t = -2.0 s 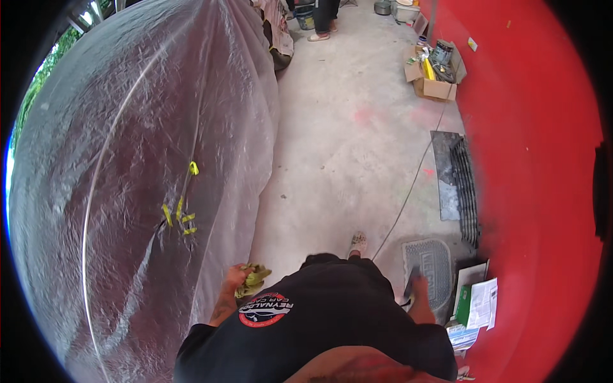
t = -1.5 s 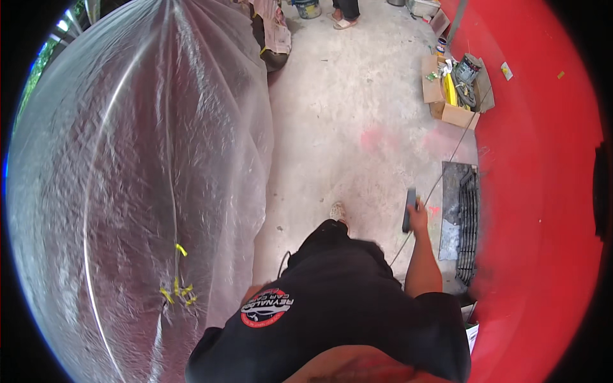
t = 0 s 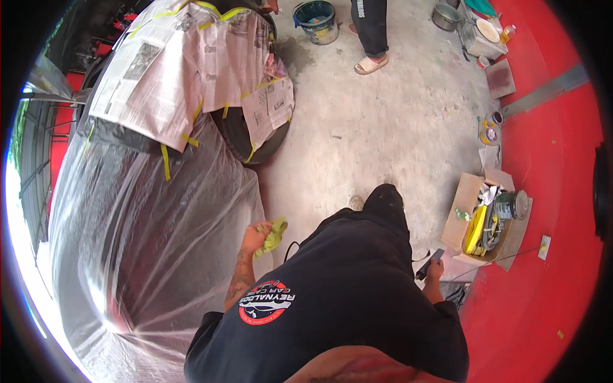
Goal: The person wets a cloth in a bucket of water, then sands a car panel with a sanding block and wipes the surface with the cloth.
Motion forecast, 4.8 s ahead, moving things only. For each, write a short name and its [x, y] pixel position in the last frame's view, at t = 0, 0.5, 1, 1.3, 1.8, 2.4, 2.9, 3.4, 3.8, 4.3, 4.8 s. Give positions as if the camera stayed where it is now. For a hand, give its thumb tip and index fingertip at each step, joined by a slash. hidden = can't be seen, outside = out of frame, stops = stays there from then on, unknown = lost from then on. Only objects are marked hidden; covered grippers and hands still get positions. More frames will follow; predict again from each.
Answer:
yellow-green cloth: [272, 236] [276, 124] [270, 71] [265, 57] [253, 71] [261, 69] [260, 62] [261, 62] [259, 57] [265, 65] [271, 81]
sanding block with grey sandpaper: [430, 264] [394, 97] [267, 55] [261, 49] [255, 69] [263, 71] [259, 67] [259, 68] [257, 65] [261, 70] [272, 81]
left hand: [268, 226]/[270, 224] [269, 116]/[269, 116] [265, 63]/[259, 65] [260, 49]/[258, 53] [253, 68]/[246, 73] [265, 66]/[255, 78] [259, 62]/[249, 73] [256, 63]/[248, 74] [255, 61]/[248, 71] [259, 66]/[251, 76] [272, 77]/[264, 87]
right hand: [433, 253]/[434, 252] [392, 93]/[395, 87] [273, 51]/[266, 48] [267, 47]/[259, 45] [278, 42]/[278, 45] [262, 23]/[269, 30] [264, 23]/[270, 27] [264, 17]/[267, 18] [271, 19]/[273, 22] [283, 50]/[284, 52] [290, 43]/[292, 45]

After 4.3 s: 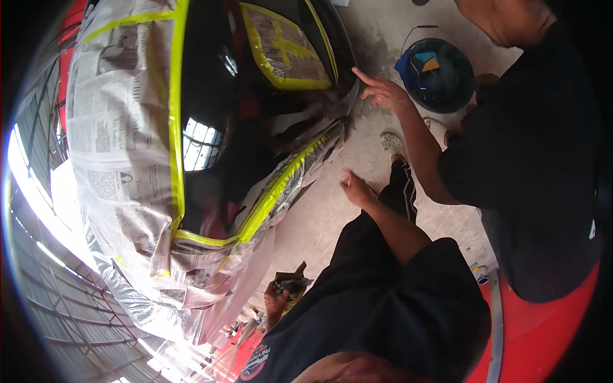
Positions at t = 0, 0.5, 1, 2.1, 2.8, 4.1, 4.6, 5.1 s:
yellow-green cloth: [292, 297] [296, 287] hidden [289, 284] stops
sanding block with grey sandpaper: [290, 282] [299, 278] [301, 274] [294, 276] stops
left hand: [289, 285]/[280, 279] [298, 281]/[290, 278] [300, 276]/[294, 273] [292, 277]/[289, 276] [294, 277]/[288, 276] [293, 277]/[286, 276] [290, 276]/[283, 275] [289, 275]/[282, 273]
right hand: [340, 179]/[344, 168] [357, 169]/[360, 161] [350, 176]/[352, 168] [374, 172]/[377, 165] [380, 174]/[384, 168] stops

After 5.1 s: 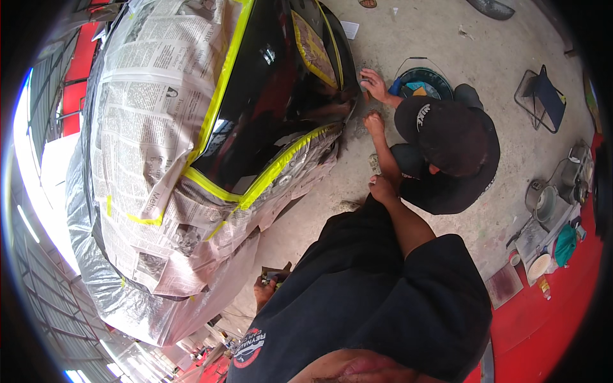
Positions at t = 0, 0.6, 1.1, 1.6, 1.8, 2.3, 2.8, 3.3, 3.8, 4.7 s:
yellow-green cloth: [270, 283] [276, 278] hidden hidden hidden hidden [296, 276] [310, 290] [309, 301] [305, 308]
sanding block with grey sandpaper: [275, 275] [282, 271] [284, 258] hidden hidden hidden [297, 264] [310, 278] [310, 290] [310, 299]
left hand: [273, 274]/[265, 272] [278, 270]/[271, 268] [287, 259]/[282, 256] [291, 229]/[287, 225] [294, 227]/[289, 223] [293, 236]/[288, 230] [293, 265]/[288, 260] [306, 280]/[297, 275] [306, 291]/[297, 286] [307, 301]/[294, 294]
right hand: [369, 181]/[372, 177] [374, 180]/[377, 177] [382, 173]/[384, 177] [380, 177]/[381, 175] [390, 192]/[393, 190] [399, 234]/[402, 233] [409, 251]/[414, 254] [412, 333]/[406, 316] outside outside

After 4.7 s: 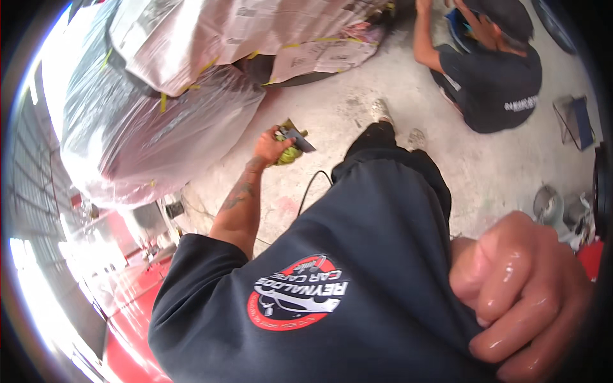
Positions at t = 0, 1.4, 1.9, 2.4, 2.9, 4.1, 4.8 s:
yellow-green cloth: [287, 150] [299, 198] [292, 184] [290, 184] [282, 181] [339, 109] [362, 116]
sanding block with grey sandpaper: [299, 140] [301, 183] [295, 170] [293, 169] [286, 164] [352, 88] [368, 87]
left hand: [295, 137]/[282, 129] [298, 183]/[288, 175] [290, 169]/[284, 166] [289, 167]/[284, 164] [282, 163]/[276, 160] [348, 97]/[346, 79] [360, 88]/[361, 77]
right hand: [479, 377]/[488, 373] [353, 337]/[351, 331] [295, 211]/[302, 201] [434, 191]/[437, 197] [409, 195]/[414, 200] [371, 93]/[366, 83] [380, 99]/[373, 80]

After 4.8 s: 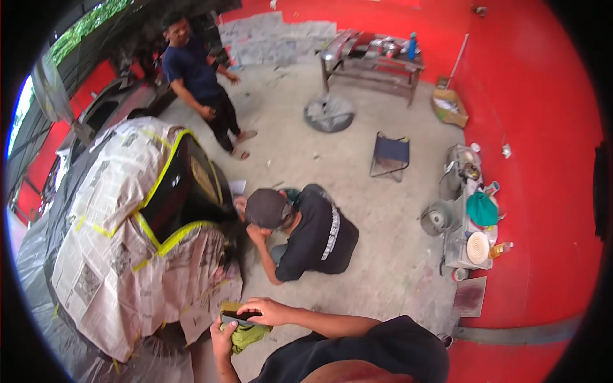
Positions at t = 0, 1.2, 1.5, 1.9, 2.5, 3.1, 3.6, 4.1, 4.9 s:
yellow-green cloth: [249, 334] outside hidden hidden hidden hidden hidden hidden hidden
sanding block with grey sandpaper: [239, 317] outside hidden hidden hidden hidden hidden hidden hidden
left hand: [235, 320]/[233, 314] outside unknown
right hand: [250, 319]/[239, 311] outside unknown

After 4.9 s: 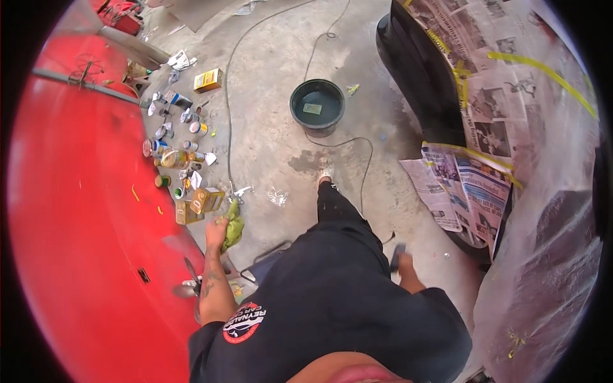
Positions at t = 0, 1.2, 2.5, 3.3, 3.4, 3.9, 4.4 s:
yellow-green cloth: [232, 228] [325, 106] [339, 83] [413, 61] [417, 66] [418, 69] [389, 24]
sanding block with grey sandpaper: [397, 257] [324, 117] [315, 75] [235, 96] [233, 93] [333, 84] [404, 46]
left hand: [227, 216]/[225, 217] [333, 104]/[329, 107] [341, 83]/[347, 85] [413, 60]/[421, 69] [417, 66]/[426, 75] [411, 62]/[419, 74] [381, 12]/[385, 22]
right hand: [396, 250]/[396, 251] [328, 115]/[328, 118] [339, 85]/[341, 88] [242, 101]/[237, 107] [242, 98]/[236, 105] [339, 88]/[335, 96] [402, 43]/[408, 54]

